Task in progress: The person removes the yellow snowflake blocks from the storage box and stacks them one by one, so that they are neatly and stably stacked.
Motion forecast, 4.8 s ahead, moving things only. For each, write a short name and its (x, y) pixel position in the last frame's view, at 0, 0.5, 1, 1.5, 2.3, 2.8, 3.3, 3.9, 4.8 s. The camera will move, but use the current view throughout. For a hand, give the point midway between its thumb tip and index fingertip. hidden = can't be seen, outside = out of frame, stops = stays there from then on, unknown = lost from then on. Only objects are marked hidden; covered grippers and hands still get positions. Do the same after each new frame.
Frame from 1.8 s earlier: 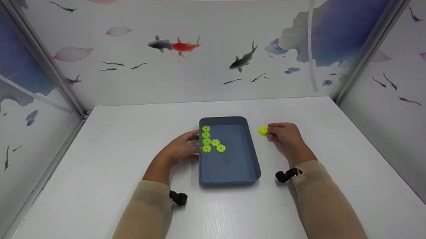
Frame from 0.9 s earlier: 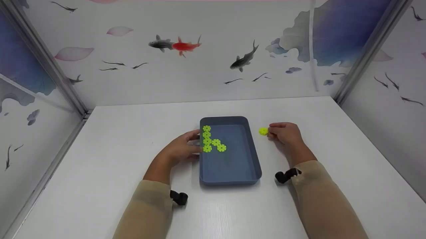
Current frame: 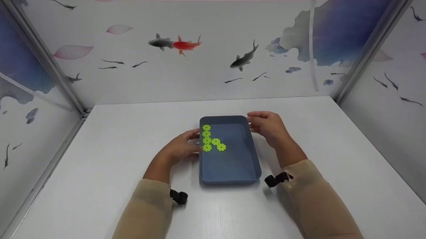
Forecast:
yellow snowflake block: (216, 141) (216, 141) (216, 141) (216, 141) (214, 141) (215, 139) (215, 136) (215, 125) (245, 117)
right hand: (250, 117) (224, 116) (217, 122) (216, 131) (217, 140) (216, 139) (218, 131) (221, 120) (252, 113)

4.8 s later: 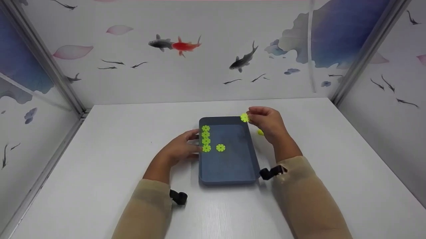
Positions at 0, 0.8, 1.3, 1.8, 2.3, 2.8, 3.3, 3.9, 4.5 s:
yellow snowflake block: (244, 118) (263, 125) (264, 130) stops
right hand: (251, 113) (270, 121) (271, 125) (271, 126) (270, 127) (270, 125) (265, 116) (240, 115) (221, 125)

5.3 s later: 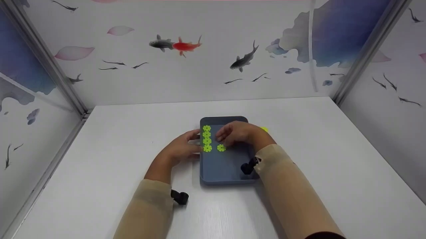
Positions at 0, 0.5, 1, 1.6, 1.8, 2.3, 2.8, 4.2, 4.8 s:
yellow snowflake block: (222, 147) (222, 147) (222, 145) (222, 144) (221, 142) (221, 128) (240, 118) (264, 128) (264, 129)
right hand: (224, 143) (225, 147) (225, 146) (224, 143) (225, 141) (226, 127) (245, 116) (271, 126) (272, 127)

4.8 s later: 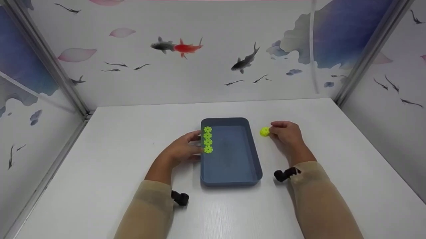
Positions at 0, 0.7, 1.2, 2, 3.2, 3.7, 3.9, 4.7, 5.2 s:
right hand: (273, 128) (272, 123) (258, 120) (223, 116) (212, 125) (213, 128) (214, 127) (217, 129) (218, 130)

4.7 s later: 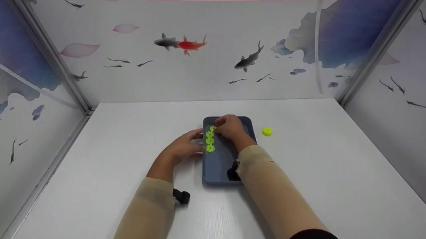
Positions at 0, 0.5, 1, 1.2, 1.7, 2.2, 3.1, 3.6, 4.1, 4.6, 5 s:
yellow snowflake block: (213, 129) (216, 128) (215, 124) (214, 123) (215, 117) (232, 112) (264, 116) (270, 124) (270, 128) stops
right hand: (219, 127) (220, 129) (222, 123) (221, 121) (221, 115) (237, 111) (269, 115) (276, 122) (276, 126) stops

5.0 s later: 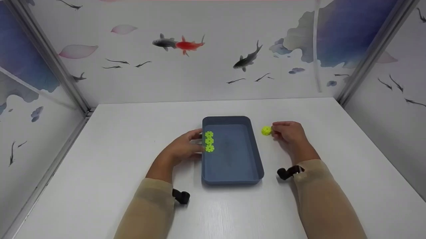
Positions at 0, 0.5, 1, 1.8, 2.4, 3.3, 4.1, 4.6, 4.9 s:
right hand: (275, 127) (272, 119) (256, 116) (226, 115) (215, 121) (215, 131) stops

